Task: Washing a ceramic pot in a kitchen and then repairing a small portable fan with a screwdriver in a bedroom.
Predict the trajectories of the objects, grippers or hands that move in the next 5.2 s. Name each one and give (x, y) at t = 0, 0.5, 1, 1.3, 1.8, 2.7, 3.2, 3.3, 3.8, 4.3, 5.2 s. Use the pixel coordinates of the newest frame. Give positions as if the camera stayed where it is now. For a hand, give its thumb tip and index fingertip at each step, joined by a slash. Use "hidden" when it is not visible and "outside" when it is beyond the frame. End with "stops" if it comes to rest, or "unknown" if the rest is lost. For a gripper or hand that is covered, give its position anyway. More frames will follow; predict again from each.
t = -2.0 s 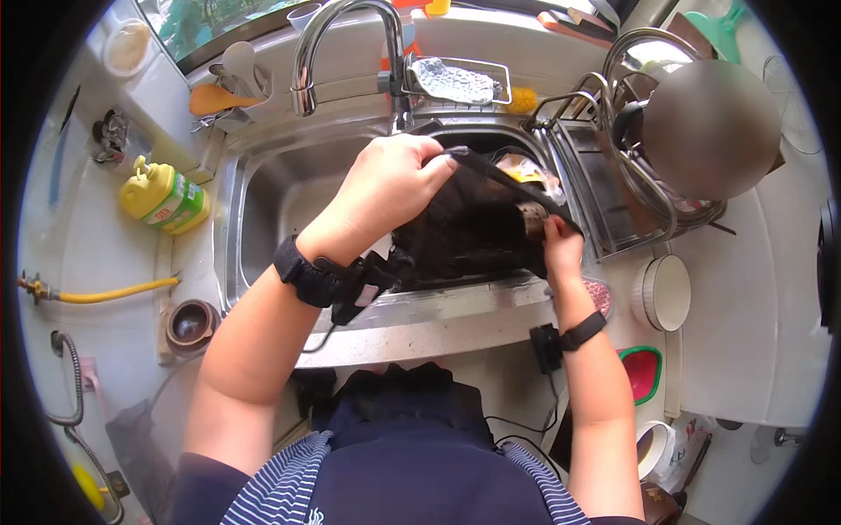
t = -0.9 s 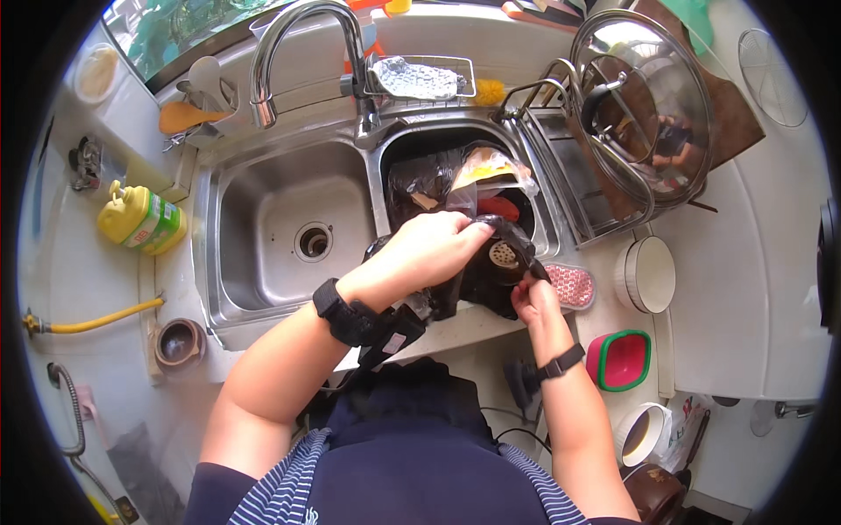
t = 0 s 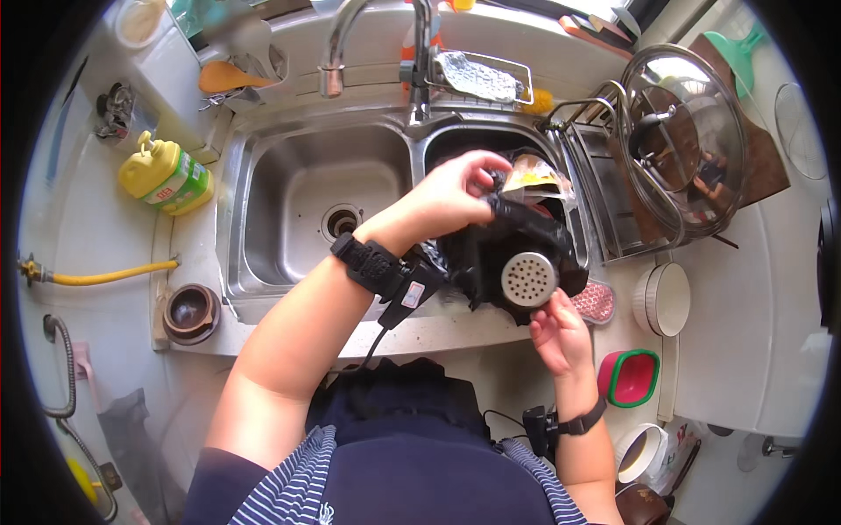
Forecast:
black plastic bag: (502, 252) (502, 276) stops
metal sink strainer: (530, 278) (305, 235) (355, 223) (340, 222) stops
brown ceramic lid: (192, 314) (192, 314) (192, 314) (190, 311) (198, 296) (346, 170) (337, 208) (341, 208) (329, 192) (331, 186) (348, 199)
left hand: (496, 217)/(509, 179) (248, 377)/(251, 345) (227, 399)/(224, 389) (194, 351)/(191, 342) (204, 320)/(198, 302) (359, 190)/(332, 166) (323, 201)/(315, 191) (330, 206)/(318, 184) (318, 193)/(331, 190) (329, 189)/(336, 184) (347, 180)/(352, 182)
right hand: (558, 294)/(552, 289) (337, 242)/(340, 241) (366, 231)/(368, 228) (360, 184)/(365, 181) (451, 154)/(451, 109) (350, 184)/(355, 178) (368, 194)/(349, 191) (370, 190)/(353, 187) (343, 238)/(346, 218) (318, 219)/(314, 208) (606, 312)/(614, 312)

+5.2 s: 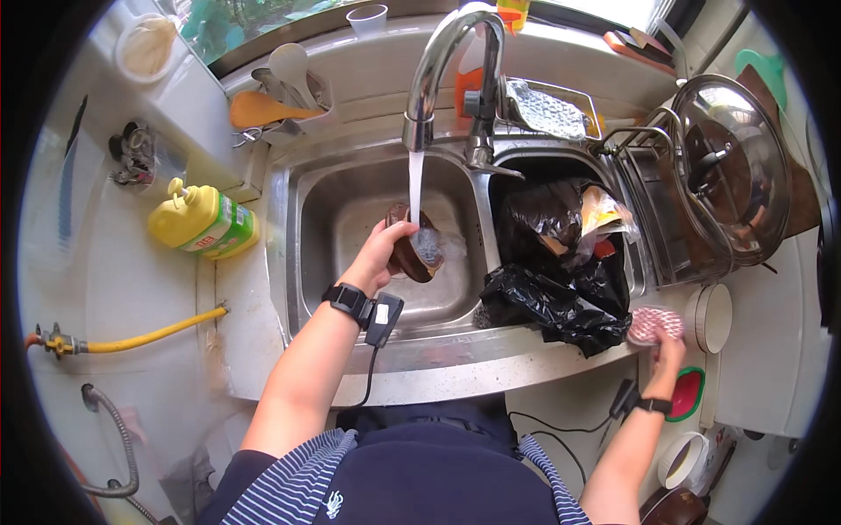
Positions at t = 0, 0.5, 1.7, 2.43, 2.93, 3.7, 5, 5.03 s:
brown ceramic lid: (413, 243) (407, 245) (400, 239) (414, 230) (360, 228) (419, 226) (362, 286) (358, 287)
pink patterned sponge: (654, 325) (426, 226) (430, 234) (466, 245) (454, 250) (454, 231) (403, 266) (404, 265)
left hand: (412, 224)/(413, 222) (396, 225)/(400, 217) (405, 231)/(389, 208) (427, 220)/(404, 194) (351, 208)/(354, 197) (431, 226)/(400, 202) (357, 274)/(348, 256) (352, 274)/(342, 256)
right hand: (656, 330)/(662, 330) (437, 241)/(432, 217) (426, 240)/(416, 231) (468, 261)/(460, 243) (448, 256)/(443, 248) (442, 244)/(430, 233) (391, 268)/(406, 252) (397, 264)/(407, 251)

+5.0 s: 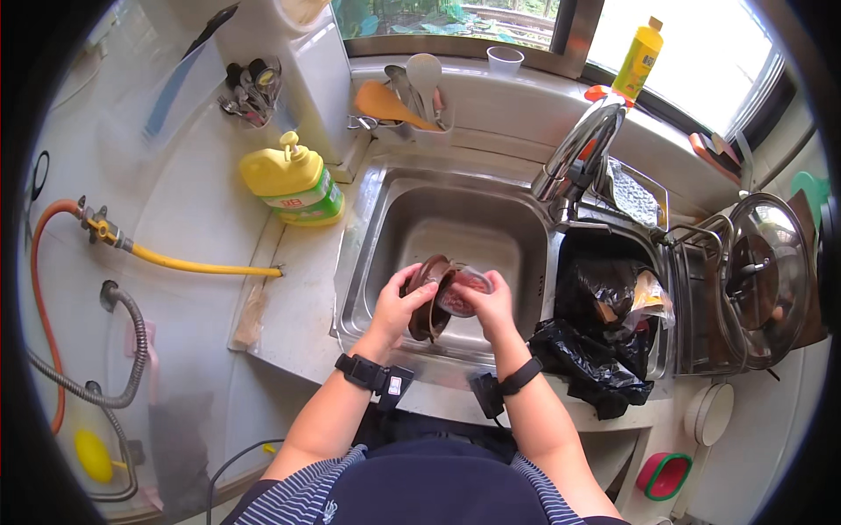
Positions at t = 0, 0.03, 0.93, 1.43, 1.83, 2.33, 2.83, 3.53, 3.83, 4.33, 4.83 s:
brown ceramic lid: (430, 297) (426, 296) (397, 268) (405, 286) (396, 271) (478, 437) outside outside outside hidden hidden
pink patterned sponge: (464, 291) (466, 291) (473, 309) (650, 169) (632, 177) stops
left hand: (432, 285)/(423, 267) (427, 283)/(418, 265) (407, 306)/(431, 293) (387, 270)/(392, 259) (401, 292)/(397, 241) (398, 244)/(421, 211) outside outside outside unknown
right hand: (456, 289)/(472, 279) (462, 287)/(473, 279) (481, 275)/(478, 283) (628, 166)/(660, 165) (506, 256)/(497, 250) (489, 394)/(513, 360) outside outside outside unknown

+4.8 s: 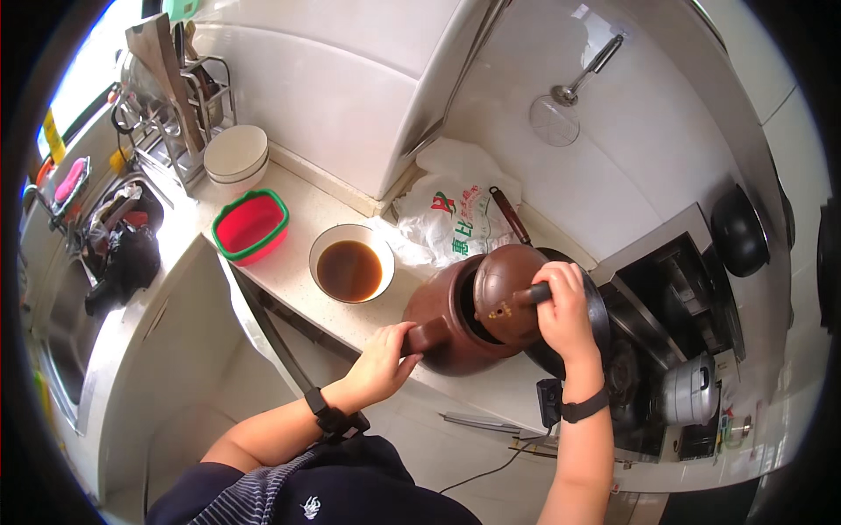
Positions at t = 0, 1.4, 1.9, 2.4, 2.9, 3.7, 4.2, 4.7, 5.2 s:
brown ceramic lid: (513, 295) (493, 301) (501, 303) (501, 303) (501, 303) (501, 303) (501, 303) (501, 303) (584, 260)
brown ceramic pot: (467, 319) (467, 320) (468, 320) (452, 317) (431, 328) (444, 322) (439, 321) (458, 318) (548, 276)
black wok with wooden handle: (578, 315) (578, 315) (578, 315) (578, 315) (546, 323) (660, 350) (656, 351) stops
left hand: (415, 358)/(411, 325) (424, 364)/(417, 342) (421, 364)/(418, 357) (392, 345)/(384, 340) (377, 353)/(369, 347) (392, 339)/(380, 335) (391, 341)/(382, 334) (421, 352)/(419, 338) (542, 305)/(534, 298)
right hand: (547, 293)/(542, 282) (523, 305)/(531, 291) (530, 411)/(534, 406) (560, 218)/(558, 217) (491, 222)/(496, 207) (627, 307)/(630, 286) (616, 320)/(619, 304) (622, 330)/(635, 311) (563, 456)/(573, 447)

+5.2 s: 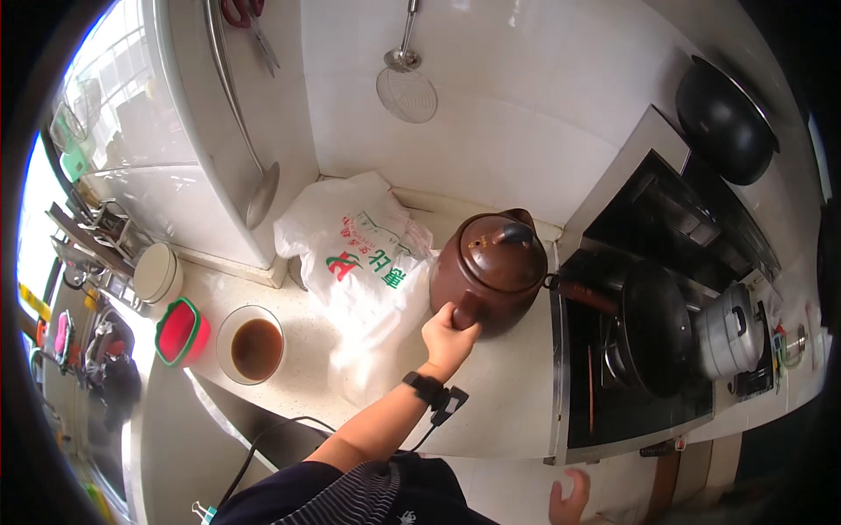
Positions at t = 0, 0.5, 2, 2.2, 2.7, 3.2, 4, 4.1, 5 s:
brown ceramic lid: (502, 252) (510, 219) hidden hidden hidden hidden hidden hidden hidden
brown ceramic pot: (489, 276) (493, 250) (533, 324) (533, 324) hidden hidden hidden hidden hidden
white printed plastic bag: (361, 262) (361, 262) outside outside outside outside outside stops
left hand: (475, 322)/(463, 316) (437, 282)/(416, 250) unknown
right hand: (559, 482)/(571, 470) (518, 477)/(525, 466) (567, 314)/(526, 313) outside/(457, 521) outside outside unknown

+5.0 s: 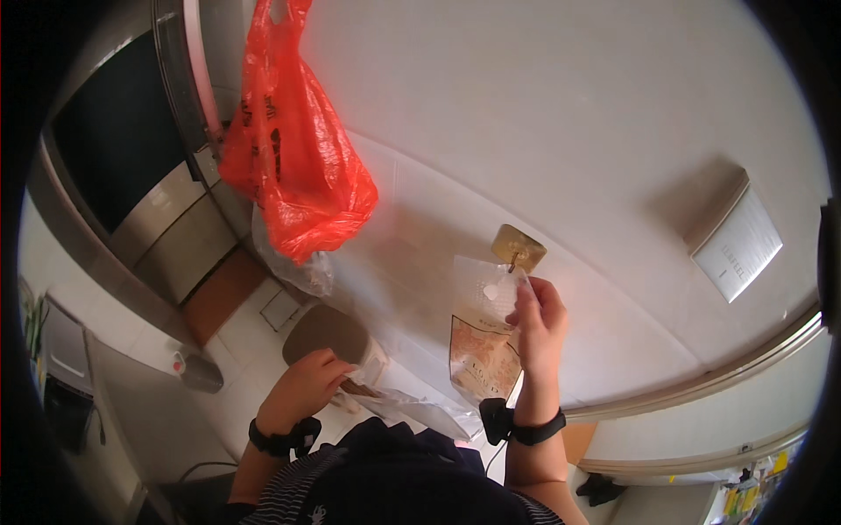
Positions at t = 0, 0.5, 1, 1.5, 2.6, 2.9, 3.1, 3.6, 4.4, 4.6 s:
white printed plastic bag: (414, 409) (431, 397) (472, 374) (442, 371) (400, 349) stops
pink floral plastic pouch: (484, 344) (468, 351) (607, 434) (490, 360) (473, 341) stops
left hand: (344, 380)/(351, 370) (371, 364)/(377, 356) (494, 279)/(500, 270) (472, 270)/(474, 261) (384, 314)/(380, 308) (318, 447)/(316, 444) (318, 446)/(315, 445) (436, 415)/(429, 412) (425, 473)/(411, 473) (375, 503)/(374, 510)
right hand: (523, 287)/(521, 283) (537, 321)/(539, 321) (677, 443)/(678, 431) (516, 307)/(516, 304) (506, 382)/(532, 365) (513, 488)/(518, 489) (520, 491)/(528, 490) (547, 472)/(546, 468) (539, 492)/(536, 491) (534, 450)/(530, 448)

